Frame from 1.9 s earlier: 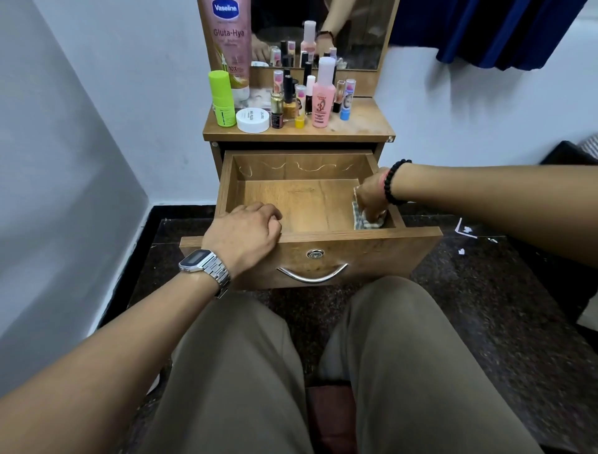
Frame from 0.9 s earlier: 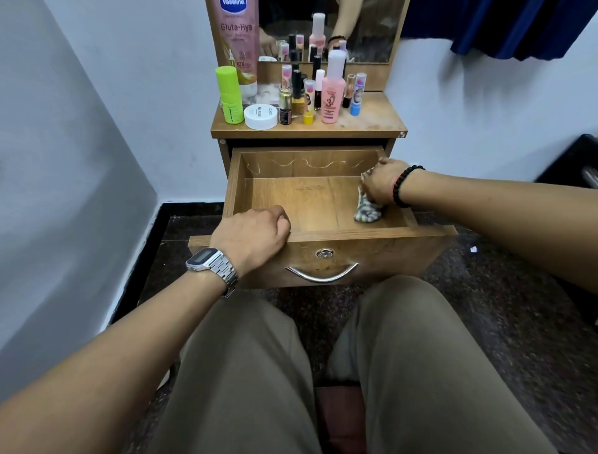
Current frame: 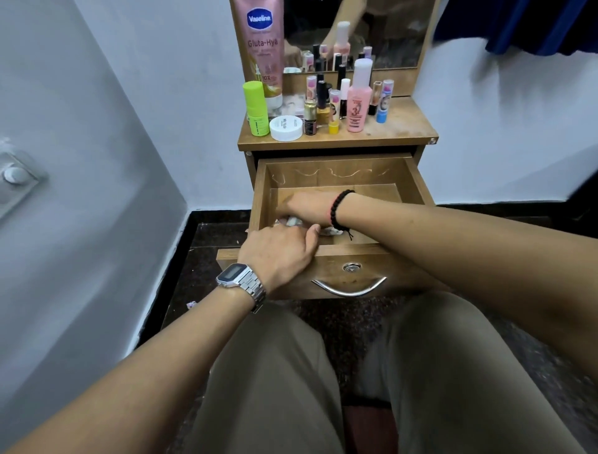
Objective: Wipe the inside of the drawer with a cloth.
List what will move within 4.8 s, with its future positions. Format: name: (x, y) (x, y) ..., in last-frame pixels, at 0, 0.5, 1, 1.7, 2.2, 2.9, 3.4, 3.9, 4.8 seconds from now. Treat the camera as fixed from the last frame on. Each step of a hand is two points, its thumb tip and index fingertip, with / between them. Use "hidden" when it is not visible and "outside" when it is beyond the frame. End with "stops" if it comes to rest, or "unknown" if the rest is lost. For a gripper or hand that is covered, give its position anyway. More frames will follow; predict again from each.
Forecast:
green and white checked cloth: (304, 224) (277, 193) (276, 190) (274, 186) (275, 192) (367, 181) (333, 179) (297, 183) (277, 199)
left hand: (320, 222)/(306, 236) (318, 222)/(299, 245) stops
right hand: (293, 221)/(288, 218) (266, 186)/(279, 188) (277, 183)/(280, 190) (275, 193)/(278, 184) (275, 194)/(279, 189) (361, 170)/(378, 175) (337, 169)/(348, 174) (308, 173)/(305, 173) (276, 199)/(274, 184)

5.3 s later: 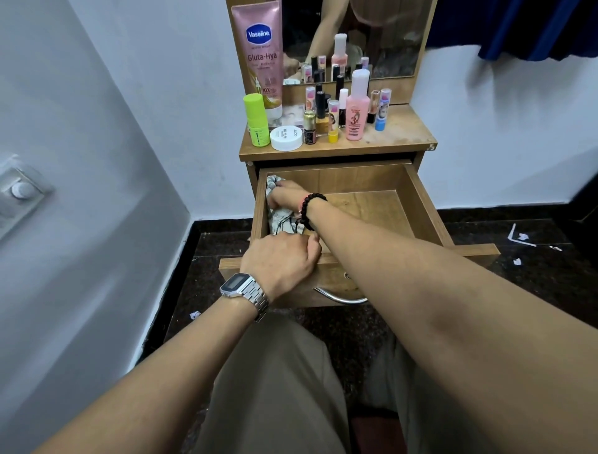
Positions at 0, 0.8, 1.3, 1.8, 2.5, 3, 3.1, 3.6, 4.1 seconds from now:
green and white checked cloth: (279, 210) (277, 220) (273, 222) (313, 213) (385, 196) (414, 191) (423, 207) (411, 157) (269, 171)
left hand: (320, 231)/(302, 253) (337, 260)/(322, 254) (336, 261)/(321, 250) (310, 223)/(306, 229) (306, 225)/(308, 229) (316, 229)/(311, 239) (324, 231)/(317, 241) (335, 236)/(319, 248) (333, 236)/(317, 250)
right hand: (279, 200)/(275, 195) (274, 224)/(270, 218) (268, 236)/(268, 233) (318, 225)/(319, 228) (367, 189)/(377, 195) (422, 205)/(415, 201) (432, 223)/(428, 220) (413, 153)/(411, 157) (270, 169)/(273, 163)

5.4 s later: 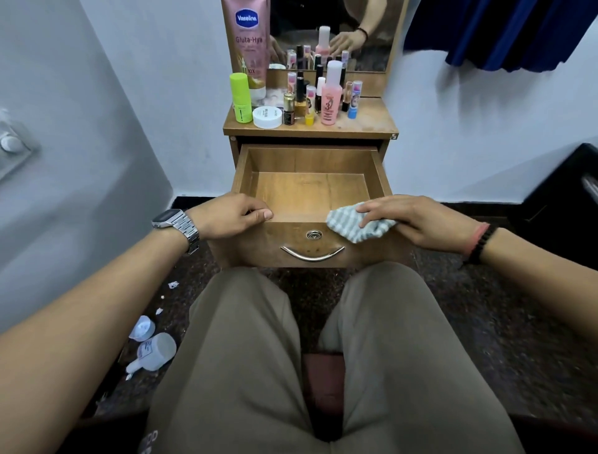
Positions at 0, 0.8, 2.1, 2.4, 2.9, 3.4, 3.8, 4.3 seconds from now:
green and white checked cloth: (358, 223) (273, 193) (345, 196) (310, 181) (262, 197) (268, 191) (342, 194) (322, 160)
left hand: (270, 211)/(260, 225) (274, 199)/(262, 214) (276, 198)/(262, 219) (279, 199)/(265, 218) (279, 201)/(269, 218) (281, 198)/(268, 215) (280, 200)/(268, 218) (320, 169)/(320, 159)
right hand: (396, 222)/(363, 221) (279, 200)/(275, 181) (350, 182)/(350, 183) (323, 167)/(321, 167) (276, 208)/(276, 210) (273, 182)/(274, 170) (354, 177)/(351, 176) (338, 170)/(329, 157)

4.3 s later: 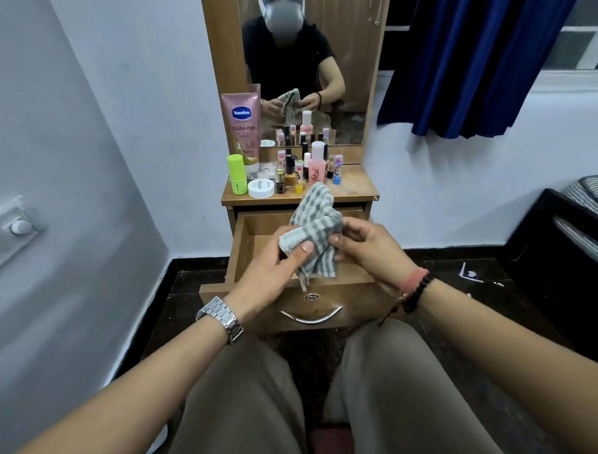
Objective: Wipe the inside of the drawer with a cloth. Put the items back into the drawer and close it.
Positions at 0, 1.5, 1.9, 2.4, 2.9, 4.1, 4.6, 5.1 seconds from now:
green and white checked cloth: (313, 232) (331, 280) (323, 269) (336, 263) (327, 274) (357, 171) (361, 173) (361, 173)
left hand: (312, 242)/(311, 231) (317, 268)/(316, 248) (302, 248)/(293, 245) (294, 242)/(318, 244) (301, 256)/(299, 233) (298, 289)/(307, 264) (299, 295)/(302, 270) (288, 273)/(288, 258)
right hand: (328, 239)/(319, 229) (351, 276)/(336, 250) (358, 245)/(361, 238) (370, 239)/(378, 238) (347, 264)/(326, 263) (351, 179)/(352, 174) (361, 215)/(356, 178) (351, 301)/(337, 253)

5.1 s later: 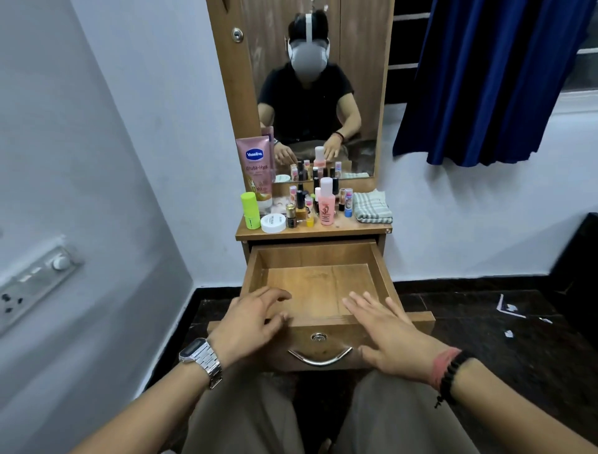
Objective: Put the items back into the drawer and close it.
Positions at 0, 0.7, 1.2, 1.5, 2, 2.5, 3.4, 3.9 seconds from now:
pink Vaseline lotion tube: (257, 172) (260, 172) (251, 155) (255, 125) (303, 168) (339, 246) (293, 274) (287, 290)
left hand: (291, 312)/(293, 296) (251, 137)/(246, 117) (230, 121)/(237, 122) (229, 85)/(232, 81) (280, 120)/(283, 119) (313, 200)/(318, 202) (299, 291)/(291, 279) (295, 300)/(299, 275)
right hand: (357, 343)/(342, 291) (356, 349)/(330, 298) (353, 350)/(330, 299) (353, 349)/(331, 300) (343, 328)/(342, 270) (340, 301)/(347, 270) (342, 309)/(350, 271) (344, 313)/(346, 274)

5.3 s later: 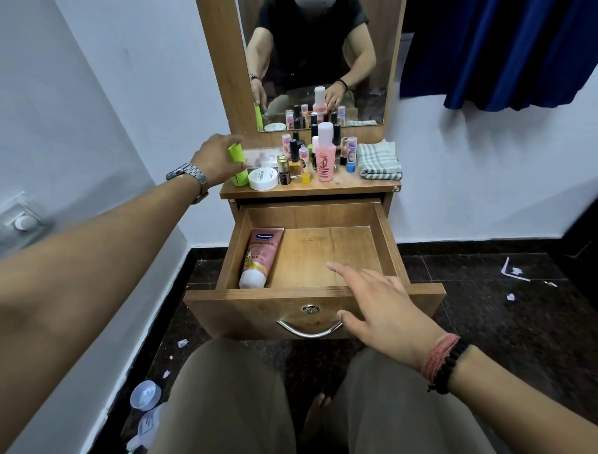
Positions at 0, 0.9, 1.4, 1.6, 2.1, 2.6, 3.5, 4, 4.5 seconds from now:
lime green bottle: (238, 165) (280, 238) (288, 233) (288, 232) (290, 224) stops
small round white jar: (263, 179) (263, 179) (263, 179) (263, 179) (263, 179) (263, 179) (255, 187) (299, 261) (298, 256)
left hand: (245, 165)/(241, 141) (283, 241)/(288, 216) (287, 232)/(288, 217) (285, 236)/(288, 213) (293, 226)/(279, 206) (256, 207)/(244, 215) (268, 192)/(248, 176) (302, 274)/(299, 244) (294, 261)/(295, 256)
right hand: (334, 305)/(326, 255) (336, 310)/(329, 254) (337, 310)/(329, 255) (338, 310)/(329, 256) (339, 310)/(328, 257) (337, 314)/(325, 262) (337, 317)/(325, 267) (337, 316)/(324, 272) (338, 317)/(324, 275)

